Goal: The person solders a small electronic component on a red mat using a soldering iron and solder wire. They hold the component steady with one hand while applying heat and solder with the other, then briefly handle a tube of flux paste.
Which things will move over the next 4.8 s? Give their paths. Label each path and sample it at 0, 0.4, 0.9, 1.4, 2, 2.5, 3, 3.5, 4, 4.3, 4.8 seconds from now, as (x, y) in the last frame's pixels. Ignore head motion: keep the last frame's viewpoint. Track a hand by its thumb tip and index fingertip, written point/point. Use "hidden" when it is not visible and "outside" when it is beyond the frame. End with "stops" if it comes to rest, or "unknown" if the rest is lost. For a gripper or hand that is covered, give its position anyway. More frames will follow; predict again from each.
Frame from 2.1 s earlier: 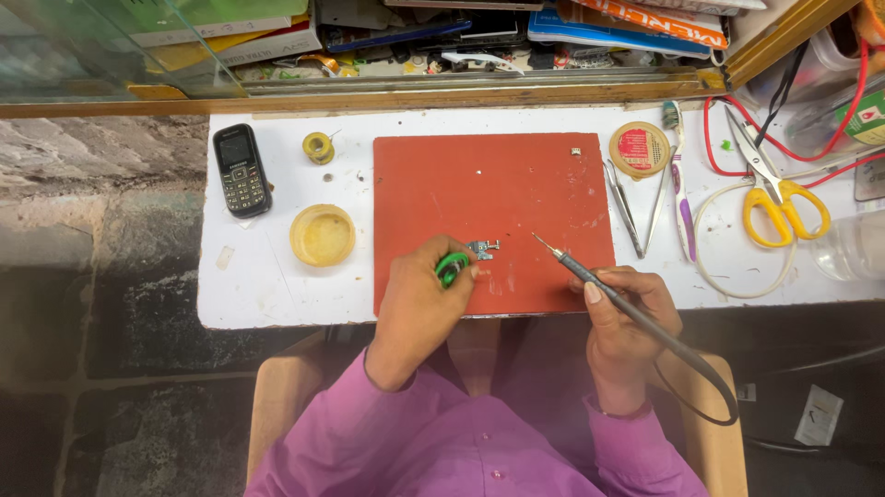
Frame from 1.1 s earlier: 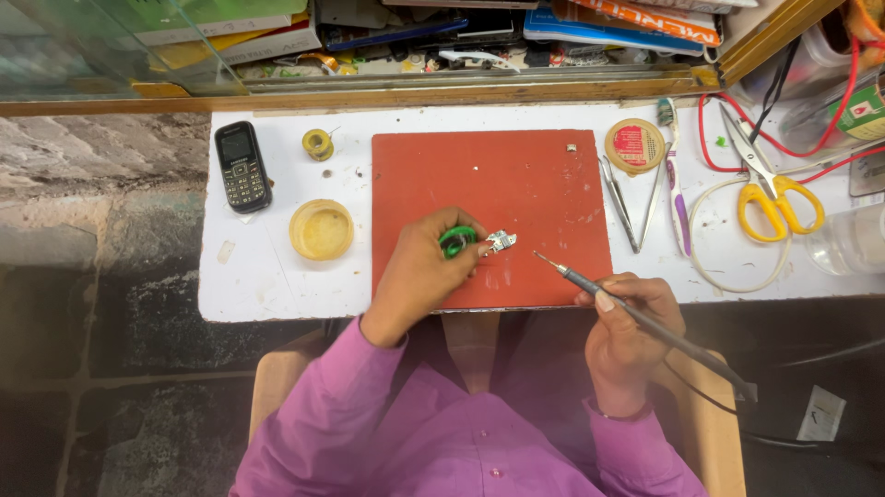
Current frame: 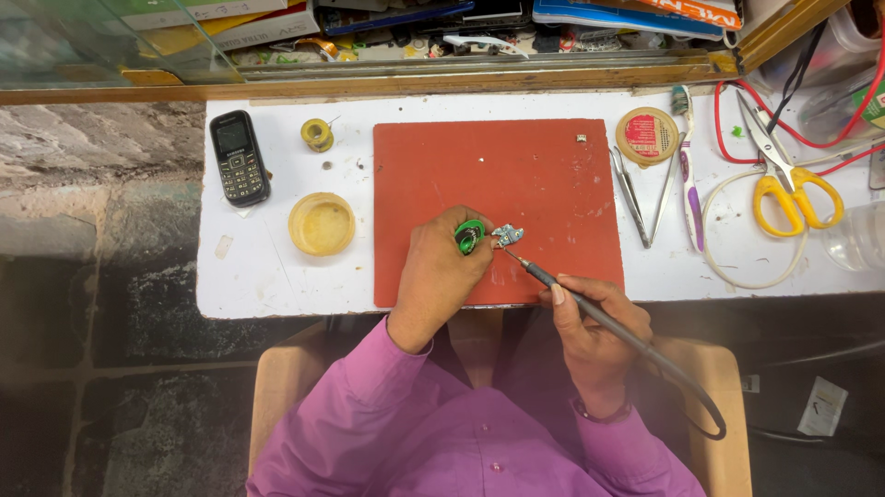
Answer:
grey soldering iron: (573, 297) (569, 296) (570, 294) (712, 254) (562, 242) (537, 264) (561, 270) (583, 263) (680, 220) (665, 252) (681, 204)
small green wire spool: (469, 236) (470, 237) (471, 236) (488, 238) (529, 262) (510, 292) (530, 292) (548, 287) (492, 276) (449, 246) (451, 234)
left hand: (489, 236)/(488, 232) (490, 238)/(486, 233) (488, 237)/(485, 233) (526, 232)/(522, 230) (586, 249)/(579, 268) (562, 290)/(563, 292) (583, 292)/(564, 319) (608, 277)/(606, 299) (543, 290)/(534, 273) (490, 244)/(477, 233) (483, 228)/(480, 216)
right hand: (562, 288)/(564, 279) (557, 289)/(561, 278) (558, 287)/(563, 278) (737, 295)/(738, 245) (775, 349)/outside unknown

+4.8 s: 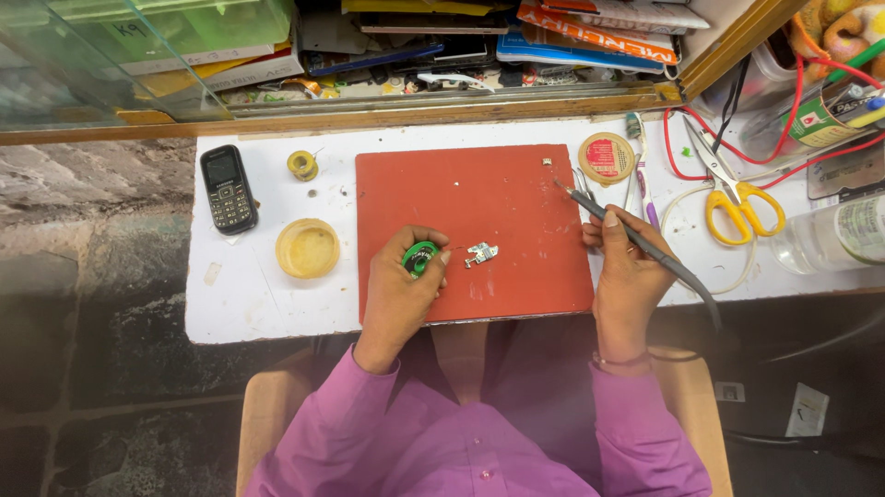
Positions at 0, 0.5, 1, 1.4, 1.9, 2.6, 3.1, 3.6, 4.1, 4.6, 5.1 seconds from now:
grey soldering iron: (621, 228) (631, 267) (631, 260) (584, 245) (417, 126) (404, 122) (401, 123) (401, 122) (402, 123) (573, 177) (568, 304)
small green wire spool: (420, 258) (430, 256) (430, 255) (431, 240) (429, 243) (428, 242) (428, 241) (428, 241) (428, 241) (423, 244) (441, 250)
right hand: (610, 215)/(610, 206) (646, 268)/(639, 252) (647, 263)/(635, 247) (601, 240)/(585, 228) (410, 107)/(404, 121) (397, 102)/(393, 119) (397, 104)/(392, 119) (397, 103)/(392, 120) (397, 105)/(391, 121) (611, 175)/(583, 167) (572, 303)/(567, 287)

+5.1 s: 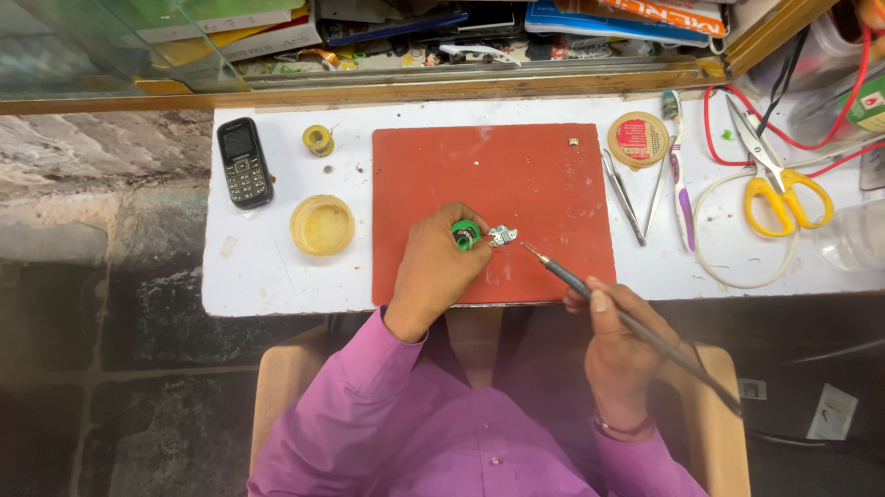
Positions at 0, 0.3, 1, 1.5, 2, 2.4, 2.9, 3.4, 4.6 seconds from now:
grey soldering iron: (595, 297) (575, 307) (565, 316) stops
right hand: (599, 296)/(595, 279) (572, 303)/(575, 291) (557, 305)/(557, 294) stops

